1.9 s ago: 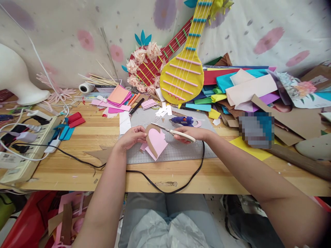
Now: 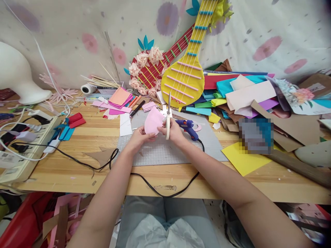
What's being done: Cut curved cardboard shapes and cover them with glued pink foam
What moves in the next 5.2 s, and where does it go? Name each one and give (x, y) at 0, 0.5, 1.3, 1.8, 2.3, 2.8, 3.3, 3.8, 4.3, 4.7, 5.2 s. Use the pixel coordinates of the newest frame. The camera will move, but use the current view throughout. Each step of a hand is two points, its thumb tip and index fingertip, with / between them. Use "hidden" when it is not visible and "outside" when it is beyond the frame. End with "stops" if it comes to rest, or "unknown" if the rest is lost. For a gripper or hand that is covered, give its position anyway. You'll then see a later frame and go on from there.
white-handled scissors: (168, 120) (166, 136) (165, 134) (165, 133) (170, 134) (162, 136) (163, 133) stops
curved cardboard piece with pink foam: (153, 122) (139, 118) stops
left hand: (154, 132)/(153, 127) (150, 128)/(148, 124) (151, 130)/(152, 125) (151, 130)/(151, 126) (151, 129)/(148, 125) stops
right hand: (156, 127)/(164, 124) (163, 143)/(171, 140) (163, 140)/(170, 136) (163, 138)/(172, 136) (167, 139)/(174, 143) (158, 141)/(168, 139) (160, 138)/(169, 134) (162, 137)/(170, 133) stops

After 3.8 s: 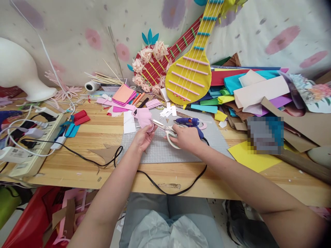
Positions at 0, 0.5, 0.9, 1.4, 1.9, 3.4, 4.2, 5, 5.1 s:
white-handled scissors: (168, 130) (169, 130) (169, 130) (168, 130) (173, 133) stops
curved cardboard piece with pink foam: (144, 117) (144, 117) (144, 118) (144, 118) (143, 117) (157, 123) stops
left hand: (152, 125)/(152, 123) (153, 125)/(152, 123) (153, 125)/(153, 123) (154, 125)/(153, 124) (152, 126)/(148, 121) (151, 125)/(146, 115) stops
right hand: (166, 135)/(175, 132) (168, 133)/(176, 131) (167, 134)/(175, 132) (167, 134)/(175, 132) (169, 138)/(177, 141) (169, 140)/(180, 141) stops

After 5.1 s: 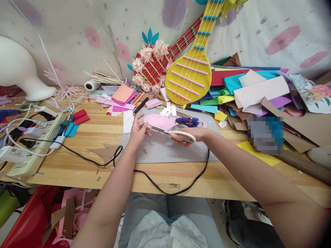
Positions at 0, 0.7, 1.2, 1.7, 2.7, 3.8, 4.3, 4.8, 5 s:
white-handled scissors: (173, 134) (172, 134) (170, 133) (168, 134) (166, 135) (164, 135) stops
left hand: (151, 122)/(145, 114) (150, 122)/(144, 116) (149, 122)/(142, 114) (148, 120)/(144, 114) (146, 121)/(141, 117) (144, 121)/(139, 118) stops
right hand: (170, 136)/(180, 141) (168, 138)/(176, 141) (165, 138)/(173, 139) (164, 137)/(171, 140) (162, 139)/(170, 141) (159, 141)/(167, 143) (159, 141)/(168, 144) (158, 140)/(167, 143) (157, 138)/(166, 143)

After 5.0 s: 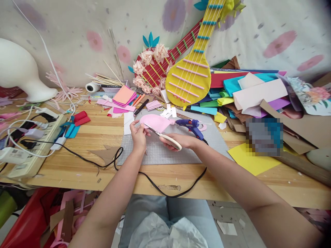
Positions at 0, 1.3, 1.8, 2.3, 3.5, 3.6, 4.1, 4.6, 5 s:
white-handled scissors: (163, 136) (174, 120) (169, 116) (165, 127) (163, 134) (163, 130) (165, 131) stops
curved cardboard piece with pink foam: (154, 123) (152, 120) (156, 122) (138, 117) (133, 115) (135, 116) (139, 117) stops
left hand: (144, 123)/(139, 122) (136, 121)/(136, 121) (147, 121)/(140, 122) (144, 121)/(145, 121) (141, 120)/(139, 120) (145, 121)/(144, 120) (148, 122)/(148, 121) stops
right hand: (157, 140)/(166, 144) (162, 131)/(170, 127) (158, 125)/(163, 121) (160, 132)/(164, 133) (157, 137)/(165, 143) (157, 135)/(165, 140) (161, 133)/(168, 140) (164, 132)/(171, 139) (161, 136)/(170, 139)

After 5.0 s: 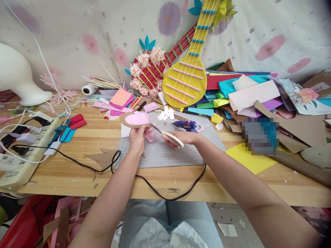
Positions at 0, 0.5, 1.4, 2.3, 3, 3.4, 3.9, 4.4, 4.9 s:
white-handled scissors: (164, 134) (166, 133) (167, 133) (167, 133) (175, 135) (177, 142) (173, 137) stops
curved cardboard piece with pink foam: (136, 120) (138, 119) (138, 120) (137, 120) (139, 117) (138, 116) (139, 114) (146, 117) (147, 118)
left hand: (147, 124)/(145, 123) (147, 125)/(144, 125) (147, 125)/(145, 124) (146, 125)/(145, 125) (148, 125)/(145, 125) (145, 126)/(142, 124) (146, 125)/(143, 124) (151, 126)/(149, 127) (152, 126)/(150, 128)
right hand: (159, 139)/(168, 141) (161, 137)/(169, 141) (163, 138)/(171, 142) (162, 139)/(170, 140) (173, 140)/(180, 143) (175, 147)/(184, 148) (169, 143)/(179, 143) (173, 142)/(181, 145) (173, 143)/(180, 144)

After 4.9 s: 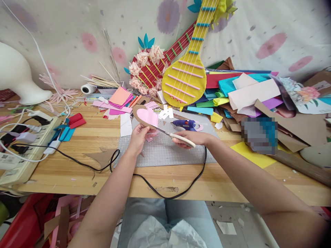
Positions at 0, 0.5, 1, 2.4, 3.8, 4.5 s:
white-handled scissors: (173, 136) (174, 136) (176, 137) (174, 136) (173, 131) (163, 128)
curved cardboard piece with pink foam: (146, 117) (147, 117) (149, 118) (150, 119) (163, 130) (157, 128)
left hand: (151, 125)/(149, 127) (151, 126)/(150, 127) (154, 127)/(153, 128) (155, 128)/(154, 128) (160, 133)/(160, 128) (160, 138)/(162, 136)
right hand: (171, 142)/(179, 143) (171, 143)/(180, 142) (173, 143)/(182, 144) (171, 142)/(180, 142) (172, 139)/(175, 135) (165, 132)/(168, 127)

